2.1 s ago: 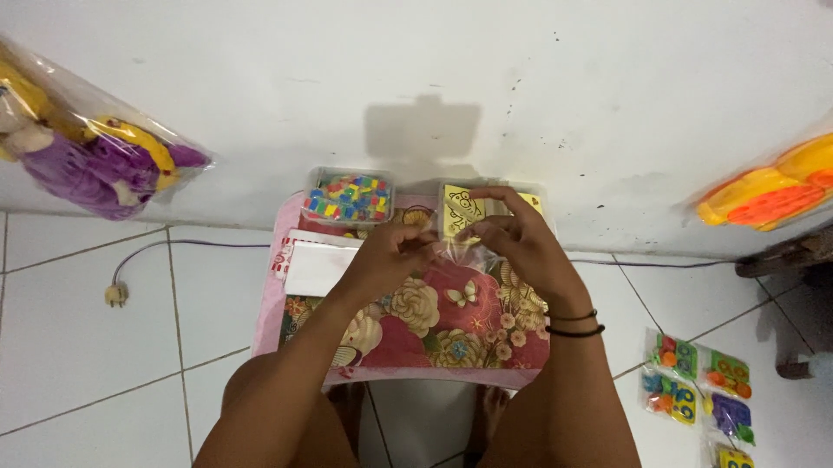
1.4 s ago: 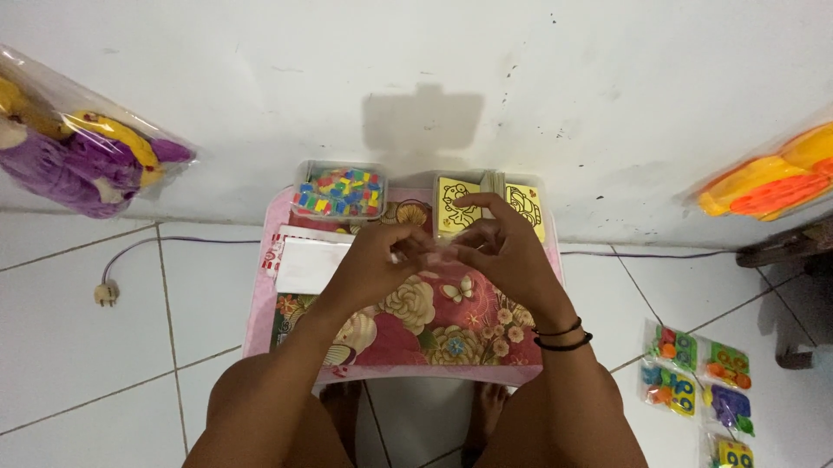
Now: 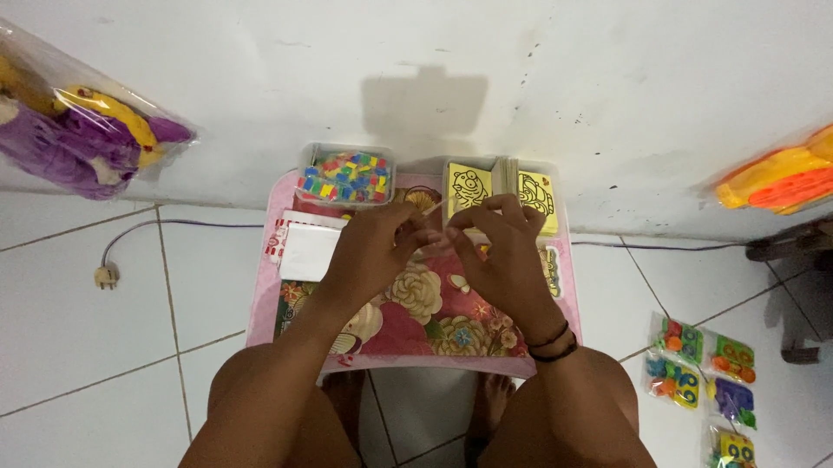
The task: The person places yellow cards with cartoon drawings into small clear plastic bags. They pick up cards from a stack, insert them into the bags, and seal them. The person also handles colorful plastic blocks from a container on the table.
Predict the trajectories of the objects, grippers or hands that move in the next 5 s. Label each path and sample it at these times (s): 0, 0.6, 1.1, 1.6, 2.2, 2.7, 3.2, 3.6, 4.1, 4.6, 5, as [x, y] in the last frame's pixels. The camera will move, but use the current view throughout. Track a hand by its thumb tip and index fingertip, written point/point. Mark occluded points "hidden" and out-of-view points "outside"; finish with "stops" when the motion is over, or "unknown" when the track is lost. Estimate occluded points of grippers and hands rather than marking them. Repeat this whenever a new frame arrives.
small clear plastic bag: [439, 243] [435, 231] [437, 240] [430, 235] [421, 233] [411, 225] [413, 228] [411, 229] [410, 229] [412, 228] [396, 219]
yellow card with fish drawing: [469, 187] [469, 187] [469, 187] [469, 187] [469, 187] [469, 187] [469, 187] [469, 187] [463, 190] [473, 178] [438, 225]
left hand: [433, 233]/[426, 232] [438, 242]/[440, 223] [433, 249]/[430, 219] [427, 246]/[429, 231] [409, 239]/[415, 234] [391, 233]/[396, 229] [384, 239]/[389, 235] [380, 239]/[386, 236] [383, 240]/[387, 237] [381, 237]/[386, 234] [384, 218]/[388, 209]
right hand: [451, 229]/[450, 233] [454, 227]/[459, 232] [455, 226]/[457, 234] [456, 229]/[458, 234] [479, 213]/[478, 220] [476, 218]/[468, 219] [463, 221]/[454, 199] [463, 218]/[458, 205] [482, 186]/[475, 180] [510, 185]/[482, 178] [479, 200]/[458, 214]

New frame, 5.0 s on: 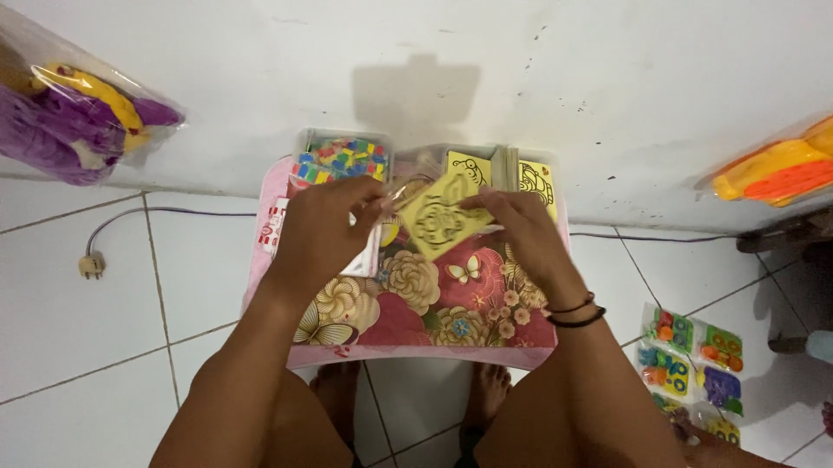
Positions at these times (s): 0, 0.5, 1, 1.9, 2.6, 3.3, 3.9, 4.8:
small clear plastic bag: [397, 208] [424, 255] [386, 273] [398, 265] [415, 243] [404, 240] [416, 239] [405, 229]
yellow card with fish drawing: [444, 214] [435, 211] [413, 234] [437, 216] [502, 161] [484, 179] [504, 159] [458, 202]
left hand: [384, 207]/[389, 197] [437, 253]/[434, 223] [398, 240]/[397, 185] [386, 235]/[396, 220] [399, 233]/[403, 228] [406, 226]/[405, 227] [412, 223]/[412, 220] [404, 210]/[401, 216]
right hand: [484, 189]/[461, 204] [446, 215]/[441, 216] [433, 227]/[427, 226] [460, 204]/[458, 201] [515, 179]/[530, 152] [505, 187]/[513, 164] [524, 176]/[536, 158] [486, 203]/[487, 176]

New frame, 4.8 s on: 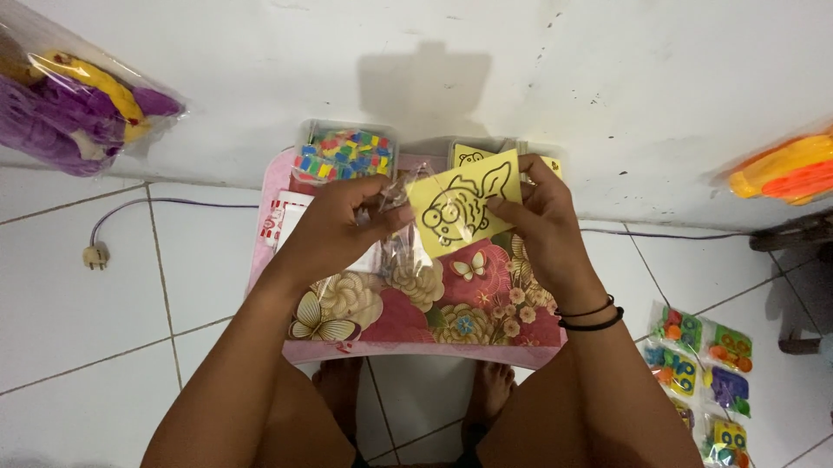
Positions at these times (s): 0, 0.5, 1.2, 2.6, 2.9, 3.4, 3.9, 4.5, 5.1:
small clear plastic bag: [409, 227] [415, 237] [405, 237] [429, 226] [432, 224] [443, 205] [434, 213] [395, 158] [266, 126]
yellow card with fish drawing: [465, 203] [425, 232] [402, 240] [423, 242] [419, 244] [431, 231] [429, 238] [384, 185] [272, 160]
left hand: [408, 209]/[405, 213] [417, 241]/[426, 217] [406, 219]/[405, 218] [432, 228]/[425, 187] [408, 226]/[414, 193] [423, 225]/[425, 190] [410, 200]/[413, 196] [376, 199]/[371, 167] [265, 177]/[245, 152]
right hand: [494, 201]/[496, 173] [451, 223]/[439, 207] [430, 232]/[424, 200] [453, 216]/[453, 210] [468, 208]/[485, 201] [479, 201]/[511, 146] [461, 214]/[470, 170] [459, 206]/[463, 189] [394, 241]/[386, 212]

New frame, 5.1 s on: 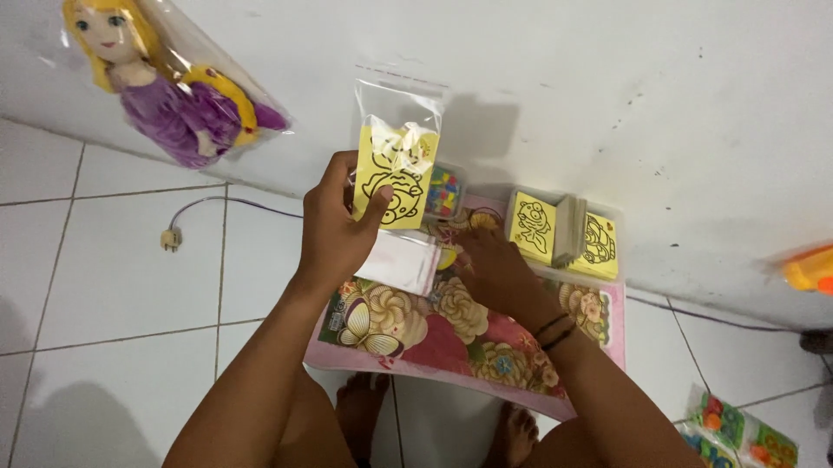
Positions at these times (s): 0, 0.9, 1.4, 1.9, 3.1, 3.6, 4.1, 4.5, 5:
small clear plastic bag: [396, 149] [386, 150] [407, 164] [479, 213] [496, 274] [482, 276] [487, 274] [481, 275] [485, 268]
yellow card with fish drawing: [393, 177] [383, 175] [401, 185] [464, 230] [477, 279] [462, 281] [467, 277] stops
small packet of colorful blocks: hidden hidden [467, 192] [553, 168] [561, 237] [541, 251] [534, 260] [538, 256] [542, 253]
left hand: [385, 190]/[373, 167] [373, 185]/[366, 159] [393, 194]/[386, 169] [455, 243]/[461, 211] [462, 273]/[485, 237] [465, 252]/[475, 256] [473, 251]/[471, 257] [475, 258]/[466, 261] [479, 250]/[466, 252]
right hand: [459, 269]/[455, 241] [425, 227]/[422, 219] [450, 191]/[455, 182] [551, 173]/[563, 152] [558, 240]/[568, 221] [552, 245]/[545, 233] [526, 261]/[522, 256] [526, 263]/[530, 259] [544, 241]/[539, 242]

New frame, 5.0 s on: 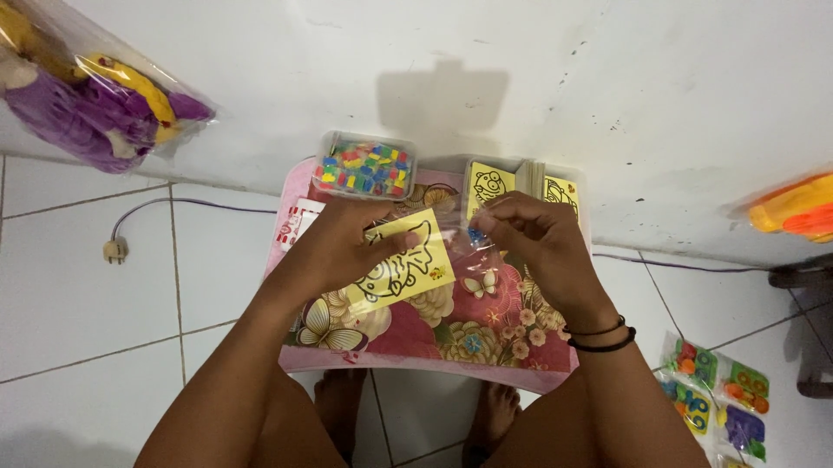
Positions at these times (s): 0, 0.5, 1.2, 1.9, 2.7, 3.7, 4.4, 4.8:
small clear plastic bag: [422, 256] [423, 256] [429, 264] [434, 271] [442, 280] [459, 250] [456, 242] [468, 250]
yellow card with fish drawing: [400, 261] [401, 261] [408, 270] [412, 279] [419, 287] [431, 251] [429, 245] [442, 252]
small packet of colorful blocks: [480, 233] [480, 217] [465, 241] [455, 254] [445, 271] [459, 269] [452, 242] [442, 231]
left hand: [413, 237]/[402, 240] [412, 237]/[405, 239] [423, 243]/[410, 251] [443, 261]/[426, 268] [439, 257]/[446, 256] [435, 230]/[413, 189] [425, 217]/[401, 175] [435, 238]/[423, 187]
right hand: [481, 220]/[476, 221] [500, 209]/[483, 190] [474, 240]/[474, 209] [463, 251]/[453, 235] [454, 263]/[448, 257] [456, 232]/[474, 248] [459, 245]/[456, 228] [466, 243]/[474, 235]

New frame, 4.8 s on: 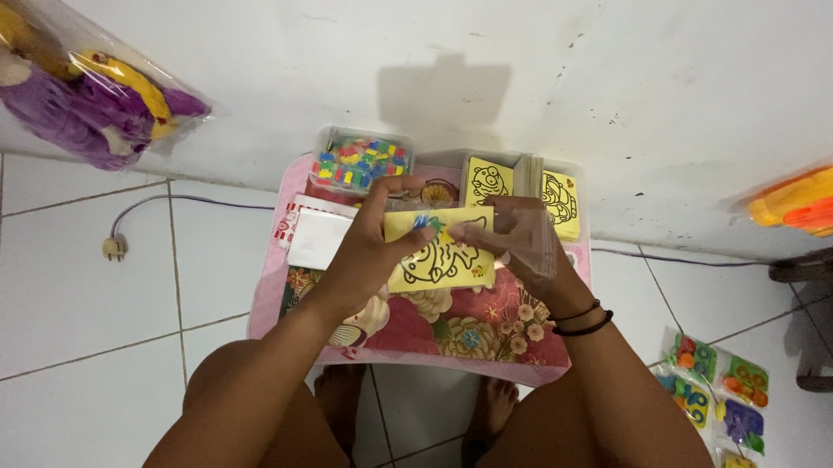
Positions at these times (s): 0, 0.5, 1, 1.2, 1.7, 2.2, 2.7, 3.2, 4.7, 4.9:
small clear plastic bag: [466, 246] [467, 252] [474, 249] [474, 248] [448, 218] [399, 184] [401, 189] [405, 189] [456, 229] [458, 234]
yellow card with fish drawing: [440, 248] [441, 255] [449, 251] [450, 249] [424, 222] [376, 190] [379, 195] [381, 195] [429, 231] [430, 237]
small packet of colorful blocks: [440, 227] [440, 229] [433, 225] [433, 225] [400, 198] [349, 168] [354, 171] [357, 170] [406, 203] [405, 209]
left hand: [433, 234]/[421, 183] [435, 239]/[426, 187] [439, 227]/[436, 213] [428, 222]/[432, 221] [410, 202]/[410, 202] [360, 170]/[355, 156] [362, 172]/[361, 159] [361, 173]/[361, 162] [397, 214]/[395, 186] [399, 220]/[401, 193]
right hand: [464, 239]/[473, 230] [465, 232]/[454, 215] [465, 222]/[460, 222] [453, 225]/[460, 218] [484, 203]/[488, 195] [465, 225]/[471, 213] [454, 212]/[463, 197] [482, 167]/[482, 161] [481, 251]/[487, 234] [487, 256]/[486, 248]

